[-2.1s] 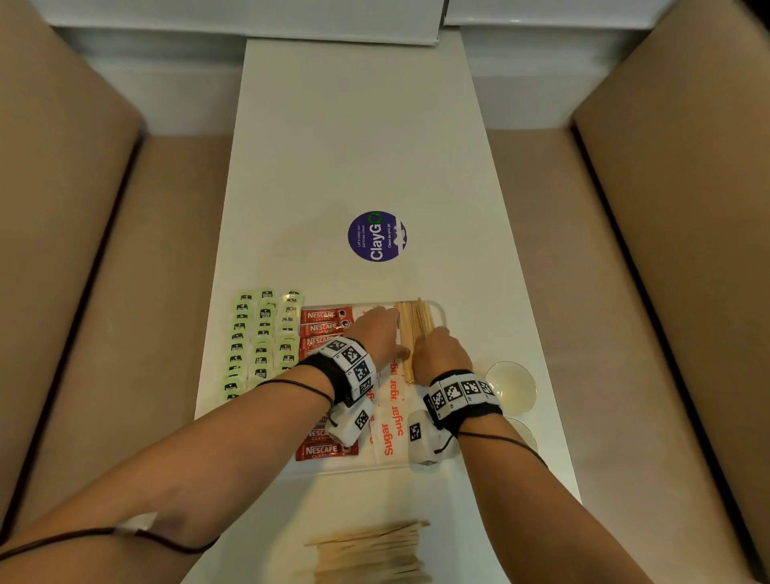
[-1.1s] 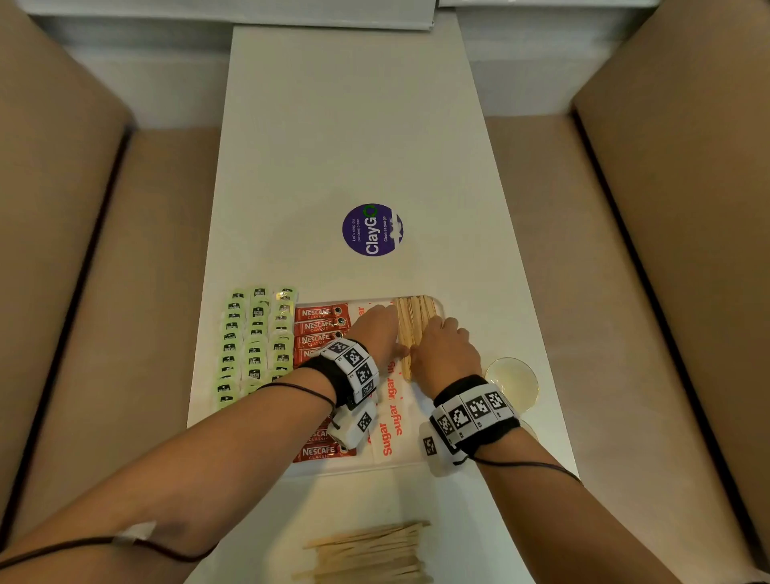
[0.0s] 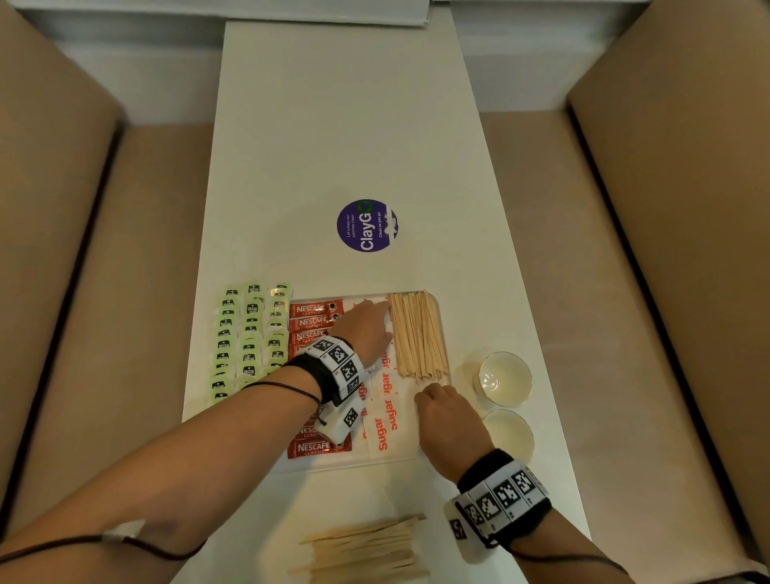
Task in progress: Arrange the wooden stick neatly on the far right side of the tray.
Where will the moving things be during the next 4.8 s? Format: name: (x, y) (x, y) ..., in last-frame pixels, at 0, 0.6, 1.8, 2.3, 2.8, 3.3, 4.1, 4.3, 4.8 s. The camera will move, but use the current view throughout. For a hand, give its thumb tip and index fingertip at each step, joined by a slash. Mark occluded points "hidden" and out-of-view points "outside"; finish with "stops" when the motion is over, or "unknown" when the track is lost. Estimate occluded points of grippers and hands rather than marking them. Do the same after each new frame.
bundle of wooden stir sticks: (363, 551) (363, 551) (363, 551) (363, 551) (363, 551) (363, 551) (366, 556) (365, 546) (360, 534)
left hand: (391, 328)/(390, 307) (396, 328)/(394, 304) (396, 326)/(392, 310) (395, 325)/(393, 310) (394, 327)/(393, 309) (376, 366)/(380, 338) outside/(348, 536) outside/(346, 542) (346, 560)/(341, 537)
right hand: (423, 410)/(418, 412) (403, 407)/(399, 398) (431, 398)/(427, 401) (418, 391)/(418, 397) (411, 390)/(410, 398) (399, 429)/(393, 399) outside/(383, 525) outside/(376, 517) (374, 540)/(379, 523)

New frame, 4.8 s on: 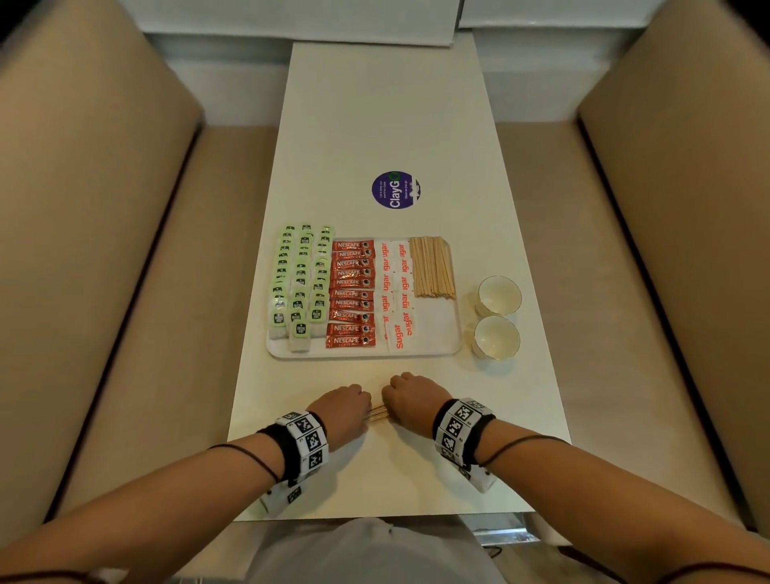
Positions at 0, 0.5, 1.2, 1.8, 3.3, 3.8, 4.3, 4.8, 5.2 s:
bundle of wooden stir sticks: (378, 412) (378, 410) (379, 409) (377, 407) (387, 315) (383, 318) (381, 308) (372, 315) (381, 308)
left hand: (367, 419)/(364, 407) (356, 408)/(355, 408) (352, 411)/(355, 409) (358, 410)/(355, 405) (393, 328)/(377, 330) (396, 340)/(398, 308) (374, 334)/(378, 297) (367, 267)/(359, 288) (371, 259)/(361, 281)
right hand: (389, 406)/(394, 398) (394, 406)/(399, 399) (398, 399)/(402, 398) (390, 406)/(395, 399) (387, 284)/(386, 296) (380, 289)/(408, 329) (400, 282)/(416, 322) (366, 319)/(381, 335) (371, 315)/(385, 328)

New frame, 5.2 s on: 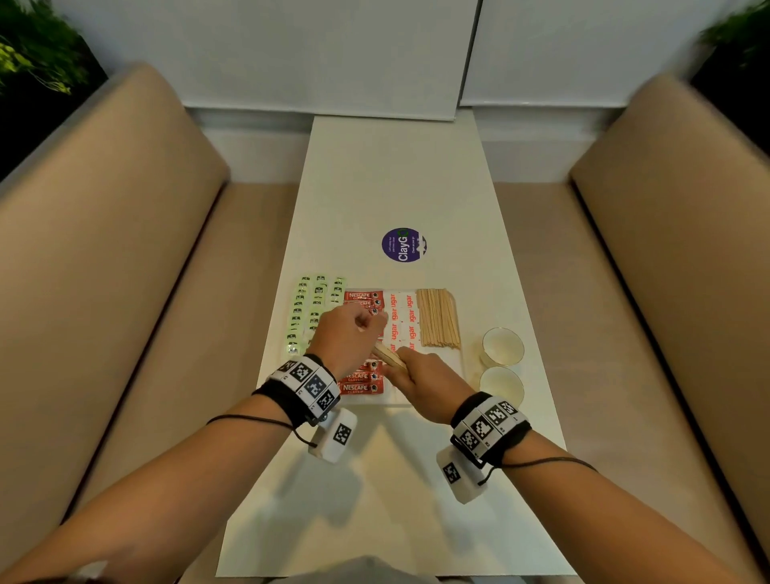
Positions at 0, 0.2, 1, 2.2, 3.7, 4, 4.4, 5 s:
bundle of wooden stir sticks: (391, 358) (395, 364) (415, 385) (430, 364) (442, 364) stops
left hand: (384, 313)/(374, 332) (393, 314)/(373, 345) (424, 320)/(400, 343) (423, 363)/(417, 348) (430, 366)/(421, 351) stops
right hand: (383, 365)/(396, 377) (379, 369)/(392, 377) (396, 364)/(423, 383) (425, 353)/(437, 358) (460, 354)/(463, 357) stops

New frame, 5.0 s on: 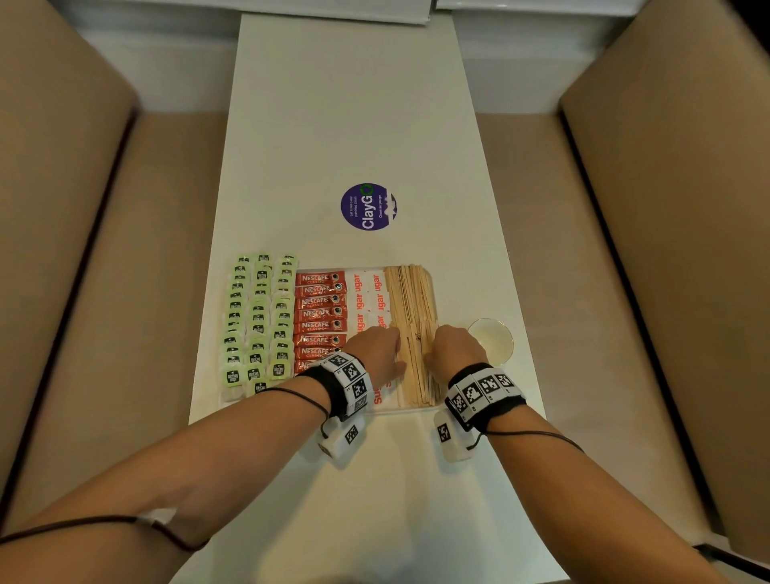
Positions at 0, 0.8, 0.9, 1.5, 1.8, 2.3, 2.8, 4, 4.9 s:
bundle of wooden stir sticks: (415, 366) (413, 367) (413, 367) (411, 368) (389, 266) stops
white tray of sachets: (332, 336) (332, 336) (332, 336) (332, 336) (332, 336) (333, 341) (332, 340) (318, 358) (304, 263)
left hand: (405, 360)/(395, 350) (403, 364)/(396, 345) (403, 365)/(396, 346) (391, 362)/(381, 348) (317, 366)/(306, 351) (238, 380)/(213, 364) (245, 382)/(213, 368) (224, 387)/(220, 381) (191, 295)/(193, 289)
right hand: (438, 350)/(439, 353) (428, 355)/(424, 362) (428, 356)/(423, 362) (407, 356)/(410, 341) (399, 380)/(418, 349) (397, 383)/(425, 356) (397, 378)/(437, 353) (396, 373)/(416, 360) (385, 285)/(414, 269)

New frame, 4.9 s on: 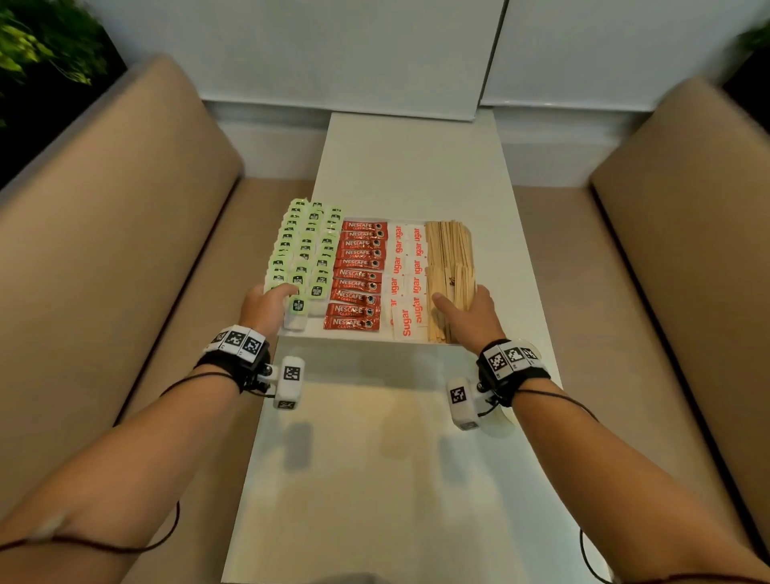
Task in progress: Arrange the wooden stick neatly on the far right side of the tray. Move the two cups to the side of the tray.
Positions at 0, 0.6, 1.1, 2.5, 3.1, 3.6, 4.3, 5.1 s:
white paper cup: (520, 358) (520, 358) (520, 358) (520, 358) (519, 359) (519, 360) (503, 333) (452, 372)
left hand: (295, 288)/(292, 287) (303, 278)/(313, 280) (308, 291)/(300, 294) (309, 306)/(300, 279) (325, 301)/(320, 299) (432, 352)/(431, 347) (502, 363)/(488, 323) (469, 394)/(449, 359)
right hand: (435, 293)/(457, 289) (417, 285)/(446, 290) (428, 285)/(445, 300) (418, 308)/(451, 294) (451, 275)/(473, 268) (519, 338)/(519, 327) (530, 332)/(538, 341) (518, 444)/(497, 376)

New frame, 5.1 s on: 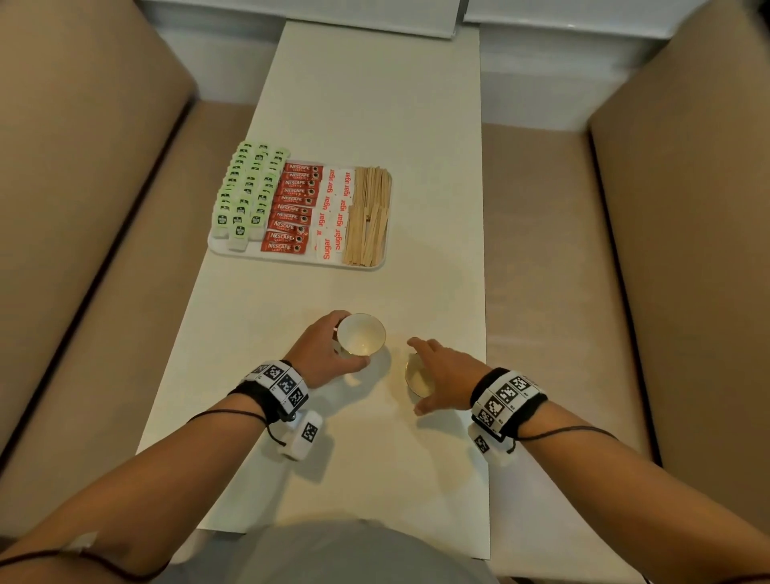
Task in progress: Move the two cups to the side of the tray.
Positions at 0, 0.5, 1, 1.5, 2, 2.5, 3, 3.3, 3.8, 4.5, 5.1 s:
white paper cup: (360, 335) (342, 308) (374, 282) (380, 280) (380, 280) (380, 280) (380, 280) (380, 280) (380, 279) (396, 243) (406, 214)
white paper cup: (421, 376) (404, 294) (409, 237) (408, 209) (407, 201) (411, 178) (412, 175) stops
left hand: (370, 360)/(357, 322) (350, 332)/(337, 296) (377, 306)/(372, 266) (347, 262)/(368, 230) (392, 211)/(395, 189) (399, 185)/(402, 172) (392, 179)/(392, 170) (374, 194)/(376, 187) (366, 295)/(366, 258) (385, 260)/(386, 227) (399, 227)/(403, 199)
right hand: (415, 412)/(410, 341) (391, 317)/(401, 270) (394, 251)/(415, 211) (395, 221)/(412, 184) (397, 219)/(418, 180) (410, 193)/(420, 171) (414, 199)/(434, 165) (409, 196)/(425, 167) (388, 286)/(392, 264) (401, 258)/(400, 228) (410, 223)/(411, 201)

